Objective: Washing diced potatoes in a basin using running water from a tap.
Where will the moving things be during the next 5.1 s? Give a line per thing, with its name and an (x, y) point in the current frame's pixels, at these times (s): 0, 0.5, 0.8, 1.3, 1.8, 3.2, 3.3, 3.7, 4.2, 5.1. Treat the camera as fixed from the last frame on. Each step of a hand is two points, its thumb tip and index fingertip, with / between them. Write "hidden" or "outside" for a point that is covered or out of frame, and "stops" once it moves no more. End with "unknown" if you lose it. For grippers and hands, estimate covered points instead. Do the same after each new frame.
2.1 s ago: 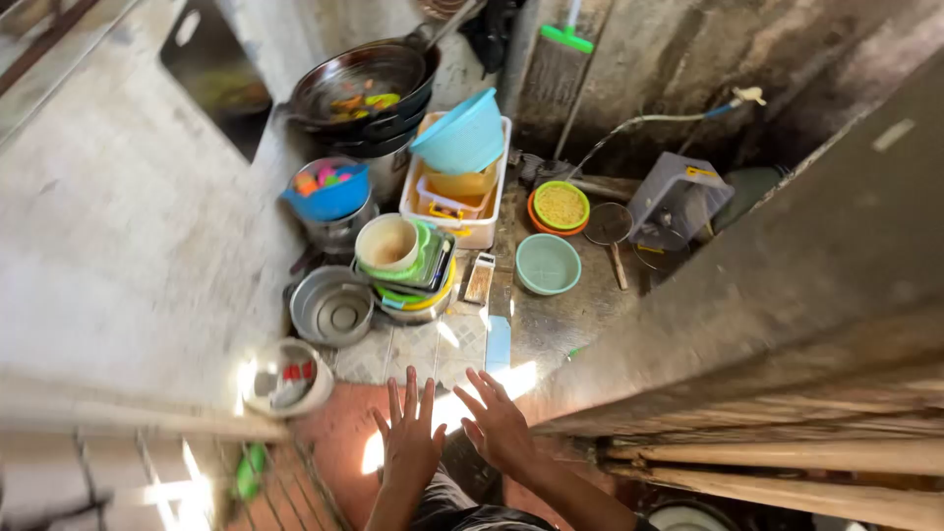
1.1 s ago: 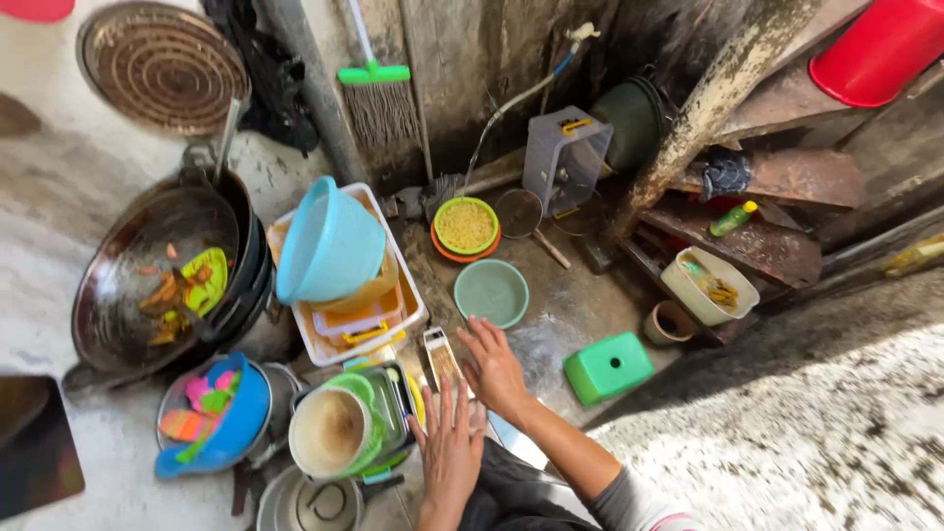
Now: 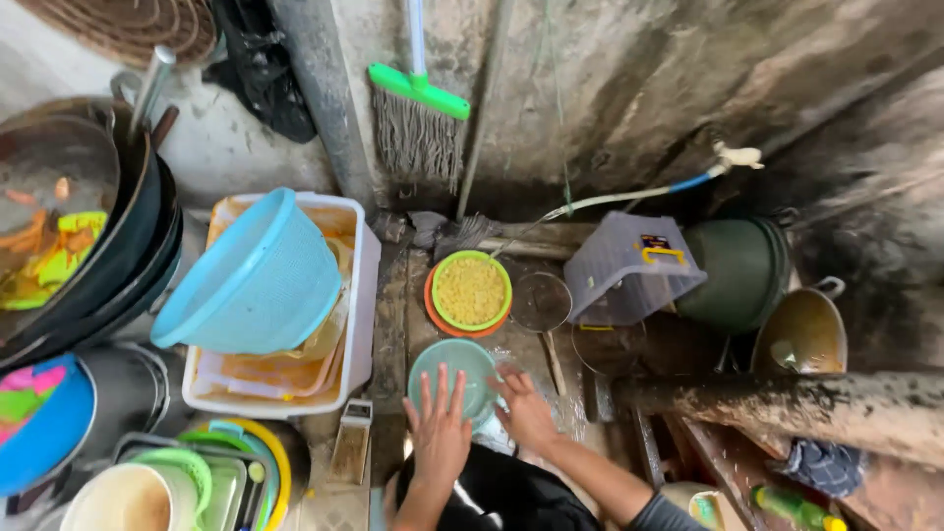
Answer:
lime green plastic colander: (470, 291) (470, 291) (470, 291) (470, 291) (469, 296) (490, 290) (488, 292) (476, 291) (484, 291) (459, 384)
diced yellow potatoes: (470, 291) (470, 291) (470, 291) (467, 299) (468, 297) (482, 290) (481, 293) (474, 293) (483, 292) (459, 384)
left hand: (466, 422)/(457, 366) (457, 361)/(451, 327) (451, 314)/(450, 297) (462, 302)/(449, 287) (437, 307)/(421, 303) (423, 315)/(423, 313) (423, 316)/(424, 310) (435, 313)/(435, 311) (447, 304)/(445, 303) (418, 389)/(411, 392)
right hand: (498, 410)/(490, 379) (485, 344)/(476, 326) (484, 316)/(479, 299) (464, 302)/(465, 286) (497, 279)/(502, 262) (502, 262)/(493, 246) (503, 265)/(494, 247) (506, 276)/(505, 258) (514, 272)/(519, 268) (500, 364)/(501, 355)

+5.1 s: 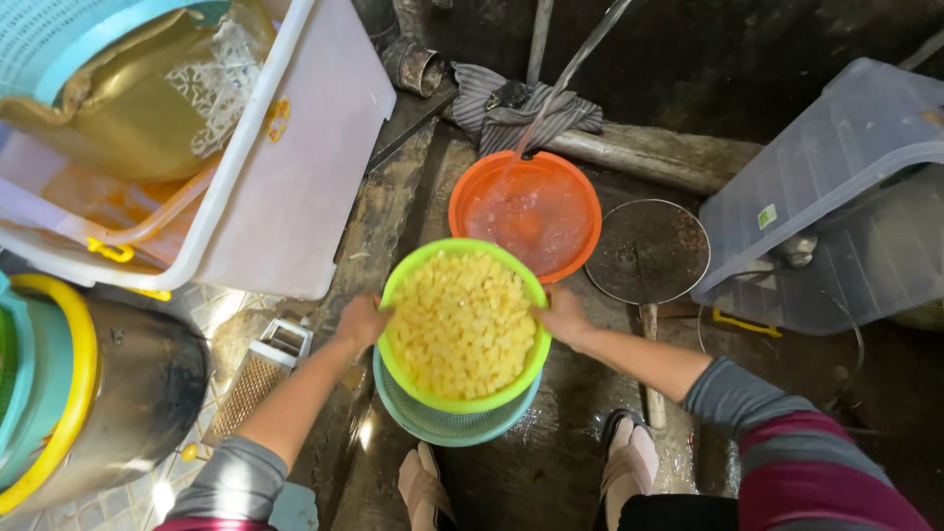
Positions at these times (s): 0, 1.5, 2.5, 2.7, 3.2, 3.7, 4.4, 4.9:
lime green plastic colander: (463, 324) (472, 338) (472, 338) (472, 338) (472, 338) (470, 346) (569, 224) (559, 177)
orange plastic basin: (525, 217) (525, 217) (541, 193) (555, 171) (520, 134) (438, 153) (438, 153) (516, 172)
diced yellow potatoes: (462, 324) (471, 337) (471, 337) (471, 337) (471, 337) (467, 342) (557, 223) (533, 170)
left hand: (391, 311)/(382, 313) (452, 260)/(440, 250) (493, 226)/(484, 207) (482, 218)/(473, 200) (422, 251)/(417, 247) (401, 337)/(395, 343) (479, 214)/(487, 225) (489, 210)/(486, 212)
right hand: (532, 308)/(537, 295) (499, 269)/(495, 263) (563, 207)/(566, 204) (585, 194)/(587, 194) (564, 201)/(570, 191) (526, 281)/(527, 271) (627, 188)/(631, 164) (591, 151)/(589, 136)

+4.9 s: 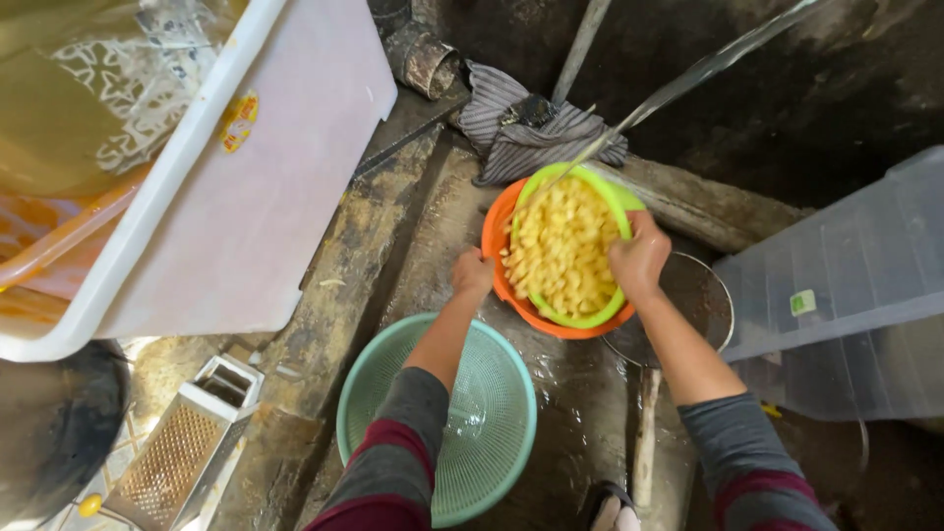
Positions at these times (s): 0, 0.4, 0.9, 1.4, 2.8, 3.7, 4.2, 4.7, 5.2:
lime green plastic colander: (575, 245) (577, 244) (587, 226) (548, 251) (563, 264) (581, 278) (554, 295) (541, 267) (548, 172)
orange plastic basin: (555, 263) (543, 264) (540, 269) (543, 289) stops
diced yellow potatoes: (562, 248) (542, 261) (531, 275) (529, 323) stops
left hand: (485, 257)/(480, 258) (480, 259)/(471, 259) (487, 243)/(469, 234) (480, 247)/(482, 250) (537, 326)/(489, 302) (551, 366)/(495, 338) (529, 384)/(476, 360) (515, 366)/(487, 339) (467, 185)/(434, 186)
right hand: (620, 231)/(623, 215) (610, 243)/(606, 221) (616, 236)/(606, 224) (546, 311)/(542, 306) (642, 318)/(619, 307) (662, 333)/(640, 314) (647, 340)/(628, 327) (638, 301)/(624, 287) (514, 267)/(528, 264)

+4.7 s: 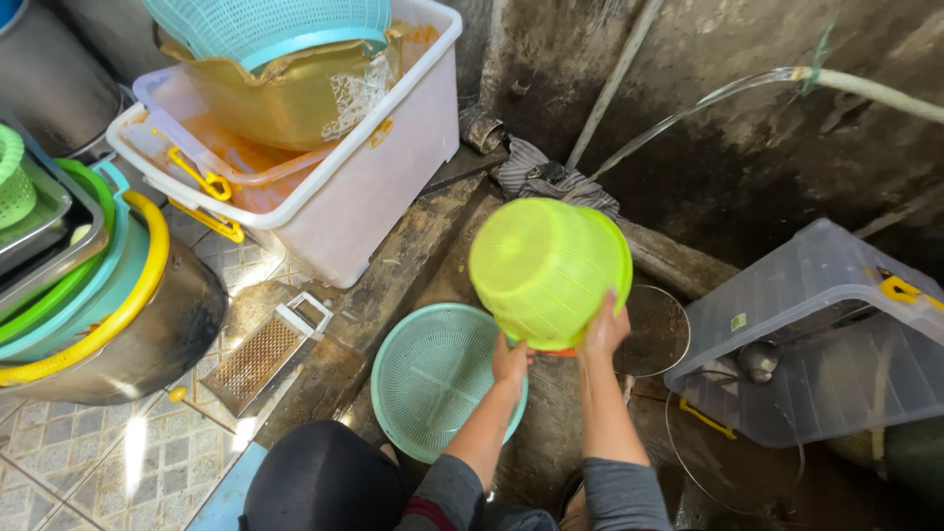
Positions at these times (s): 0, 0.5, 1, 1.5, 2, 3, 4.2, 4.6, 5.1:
lime green plastic colander: (549, 273) (563, 198) (516, 193) (517, 119) (451, 201) (217, 343) (350, 325) (456, 354) (452, 331)
left hand: (520, 339)/(501, 322) (506, 204)/(483, 204) (472, 182)/(467, 164) (474, 158)/(481, 142) (371, 203)/(376, 175) (168, 313)/(145, 274) (413, 239)/(394, 238) (468, 236)/(466, 224) (452, 225)/(454, 220)
right hand: (612, 290)/(604, 284) (531, 255)/(541, 253) (557, 196)/(552, 193) (545, 218)/(542, 218) (510, 225)/(524, 205) (316, 352)/(317, 357) (428, 299)/(419, 276) (494, 297)/(496, 298) (456, 263)/(460, 258)

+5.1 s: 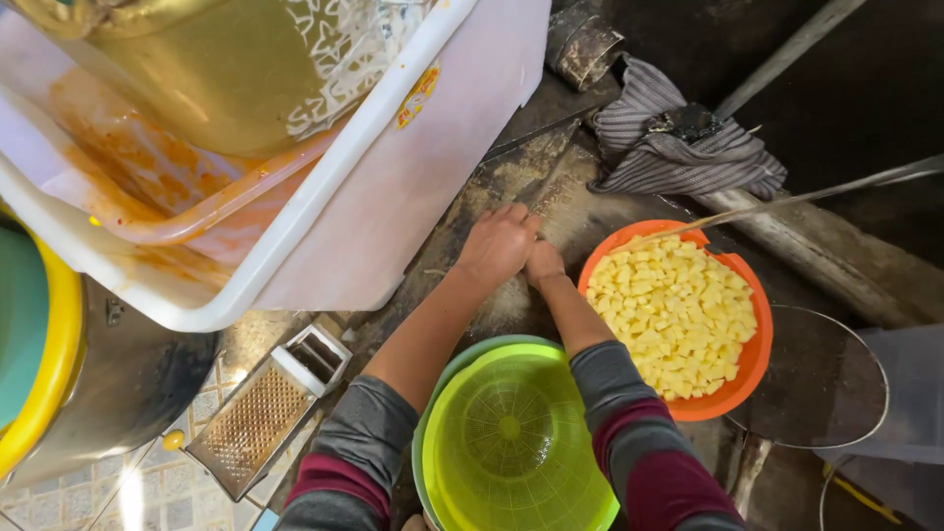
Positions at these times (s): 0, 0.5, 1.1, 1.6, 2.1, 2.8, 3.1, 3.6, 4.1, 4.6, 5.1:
orange plastic basin: (674, 320) (674, 320) (646, 315) (633, 289) (608, 275) stops
diced yellow potatoes: (671, 316) (671, 316) (644, 317) (635, 286) (614, 277) (614, 282) (600, 275) (608, 278) (602, 271) (614, 277) (614, 268)
left hand: (527, 239)/(530, 230) (527, 238)/(527, 231) (565, 277)/(557, 252) (567, 216)/(564, 206) (597, 268)/(590, 244) (602, 248)/(591, 236) (547, 259)/(530, 255) (572, 248)/(572, 247) (551, 268)/(540, 265) (575, 251)/(576, 248) (568, 276)/(549, 264)
right hand: (520, 257)/(524, 247) (496, 250)/(500, 236) (626, 284)/(621, 273) (624, 304)/(650, 265) (611, 273)/(620, 248) (608, 250)/(598, 246) (632, 269)/(631, 256) (603, 261)/(599, 250) (623, 276)/(624, 265) (613, 260)/(606, 251) (643, 284)/(641, 266)

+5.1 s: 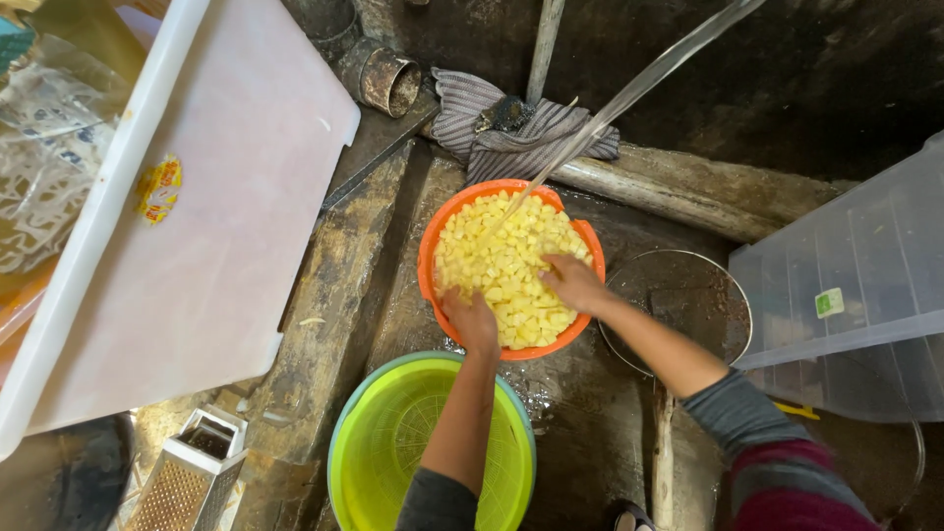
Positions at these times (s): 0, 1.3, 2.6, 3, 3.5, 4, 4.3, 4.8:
lime green plastic colander: (431, 450) (431, 450) (431, 450) (431, 450) (431, 450) (431, 450) (446, 502) (494, 460)
orange plastic basin: (510, 270) (510, 270) (497, 282) (487, 283) stops
teal plastic colander: (432, 445) (432, 445) (432, 445) (432, 445) (432, 445) (432, 445) (468, 489) (579, 522)
diced yellow potatoes: (512, 268) (510, 273) (499, 285) (495, 286) (495, 286) (495, 286) (495, 286) hidden
left hand: (478, 290)/(460, 285) (460, 278)/(468, 274) (504, 238)/(508, 231) (494, 241)/(489, 247) (472, 260)/(462, 260) (416, 398)/(403, 378) (388, 416)/(394, 384) (389, 391)/(380, 356)
right hand: (541, 274)/(539, 257) (519, 258)/(524, 270) (577, 293)/(577, 293) (573, 248)/(566, 225) (583, 260)/(584, 253) (548, 401)/(541, 384) (536, 448)/(533, 434) (673, 419)/(660, 398)

